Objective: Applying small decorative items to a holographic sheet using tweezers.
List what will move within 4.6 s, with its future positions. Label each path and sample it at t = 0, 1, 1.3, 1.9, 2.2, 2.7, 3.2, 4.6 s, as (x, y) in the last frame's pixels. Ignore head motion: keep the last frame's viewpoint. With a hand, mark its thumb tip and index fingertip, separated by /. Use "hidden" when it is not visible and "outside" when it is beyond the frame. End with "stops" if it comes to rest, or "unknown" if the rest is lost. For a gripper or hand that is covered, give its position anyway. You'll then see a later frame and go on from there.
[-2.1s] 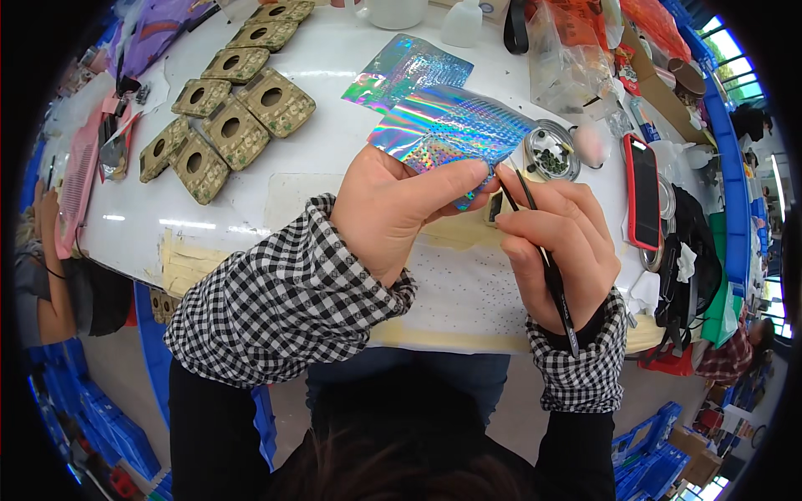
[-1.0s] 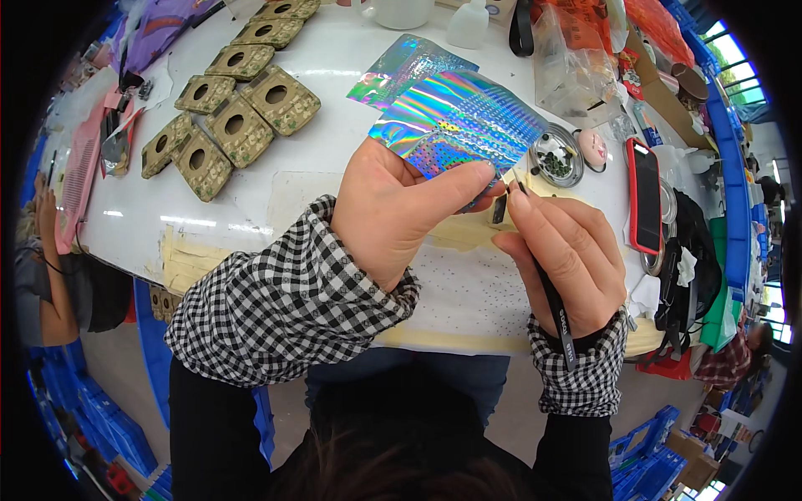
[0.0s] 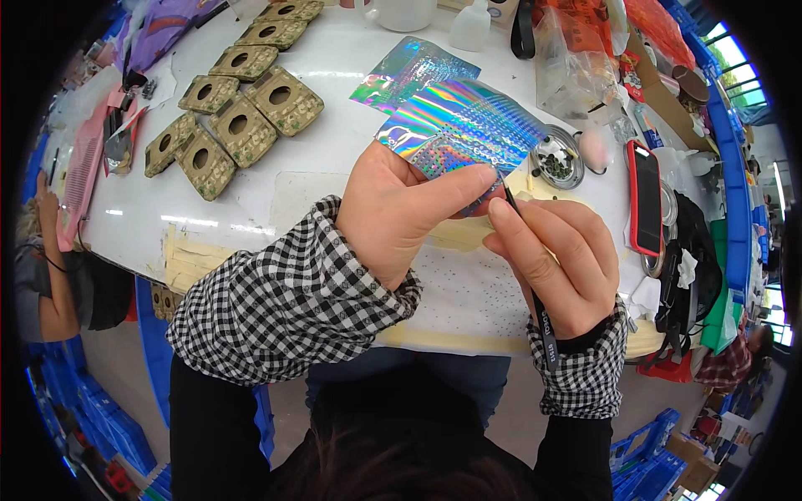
holographic sheet with rows of tiny decorations: (460, 135) (434, 103) (436, 104) (437, 106) (435, 105) (433, 101) (426, 102) (456, 128)
black tweezers: (531, 276) (482, 356) (481, 356) (491, 358) (506, 352) (488, 353) (501, 353) (542, 260)
left hand: (485, 171)/(491, 140) (459, 114)/(460, 108) (462, 111)/(459, 102) (463, 116)/(461, 102) (460, 117)/(463, 98) (462, 115)/(461, 97) (453, 116)/(458, 99) (480, 170)/(488, 143)
right hand: (502, 242)/(503, 204) (468, 330)/(448, 311) (470, 340)/(457, 323) (472, 346)/(468, 330) (484, 348)/(480, 334) (475, 345)/(467, 325) (484, 352)/(480, 329) (494, 231)/(519, 215)

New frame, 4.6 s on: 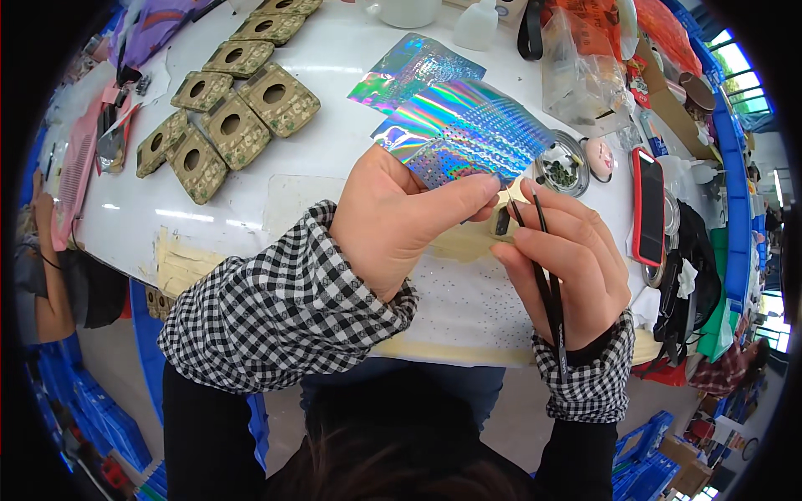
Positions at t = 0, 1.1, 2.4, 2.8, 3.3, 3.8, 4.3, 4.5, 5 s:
black tweezers: (546, 278) (548, 281) (549, 280) (550, 280) (550, 283) (545, 282) (540, 284) (534, 284) (522, 285)
right hand: (496, 245)/(525, 232) (505, 241)/(527, 233) (499, 241)/(522, 231) (497, 244)/(522, 231) (496, 246)/(524, 233) (496, 244)/(520, 233) (492, 245)/(519, 231) (489, 241)/(516, 233) (495, 237)/(507, 216)

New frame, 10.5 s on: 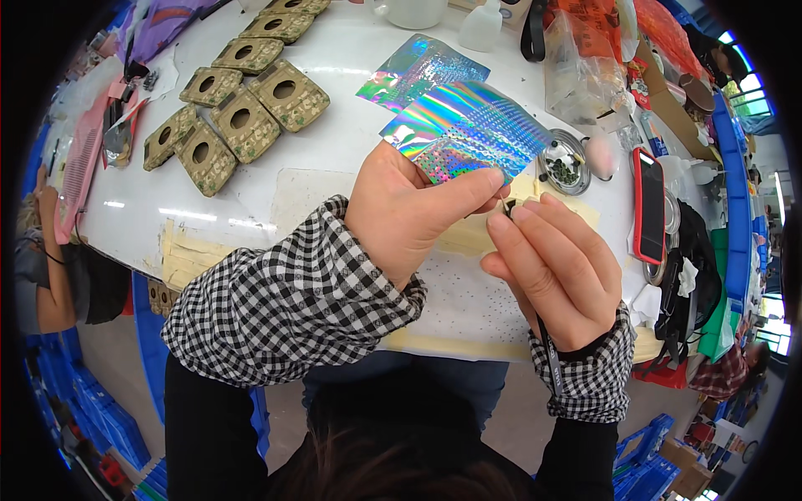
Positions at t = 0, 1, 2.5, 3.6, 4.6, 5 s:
holographic sheet with rows of tiny decorations: (465, 137) (452, 123) (465, 144) (467, 148) stops
black tweezers: (534, 301) (485, 366) (567, 278) (571, 278) (570, 278) (579, 273)
left hand: (494, 178)/(500, 152) (490, 135)/(491, 123) (501, 185)/(509, 163) (500, 186)/(508, 176) (500, 193)/(508, 168) (500, 194)/(507, 167)
right hand: (491, 252)/(502, 219) (471, 340)/(461, 324) (525, 247)/(537, 220) (530, 241)/(537, 218) (529, 241)/(536, 220) (537, 237)/(541, 221)

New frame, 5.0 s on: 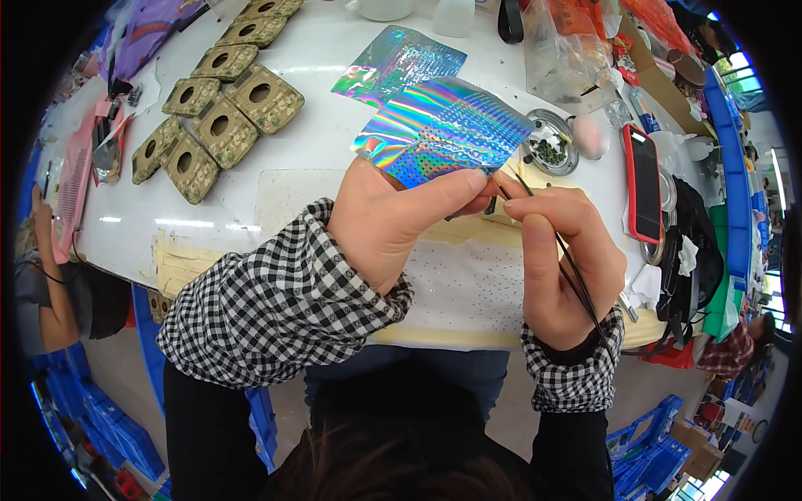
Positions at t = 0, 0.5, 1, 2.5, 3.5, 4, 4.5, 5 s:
holographic sheet with rows of tiny decorations: (441, 134) (442, 132) (446, 125) (452, 133) (515, 151) (518, 154) (402, 77) (382, 75)
black tweezers: (565, 256) (569, 271) (553, 265) (561, 268) (655, 234) (652, 226) (679, 196) (723, 96)
left hand: (475, 178)/(482, 149) (475, 167)/(482, 144) (477, 173)/(484, 137) (478, 176)/(490, 151) (478, 220)/(478, 121) (480, 207)/(479, 121) (404, 106)/(384, 81) (376, 96)/(359, 75)
right hand: (518, 219)/(520, 202) (518, 236)/(527, 215) (505, 238)/(517, 212) (508, 244)/(526, 213) (618, 182)/(642, 189) (614, 184)/(636, 191) (727, 179)/(663, 123) (723, 97)/(724, 88)

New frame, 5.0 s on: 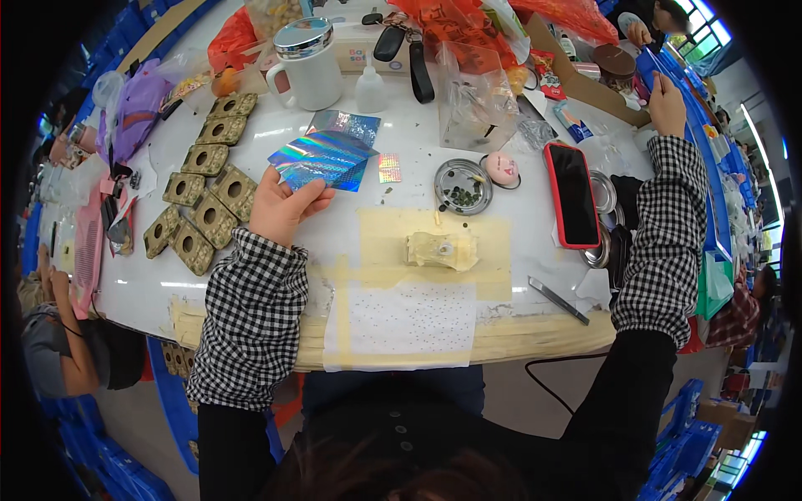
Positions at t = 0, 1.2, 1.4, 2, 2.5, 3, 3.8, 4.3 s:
holographic sheet with rows of tiny decorations: (322, 162) (337, 178) stops
black tweezers: (657, 78) hidden hidden hidden hidden hidden (580, 122) (476, 404)
left hand: (319, 181)/(307, 162) (265, 341)/(235, 309) (267, 344)/(237, 307) (267, 351)/(248, 319) (267, 350)/(248, 320) (265, 353)/(247, 324) (279, 335)/(257, 307) (349, 343)/(390, 333)
right hand: (655, 78)/(656, 68) (660, 86)/(664, 76) (661, 74)/(669, 68) (646, 46)/(650, 42) (652, 50)/(655, 46) (642, 35)/(655, 38) (511, 159)/(484, 83) (397, 376)/(355, 380)

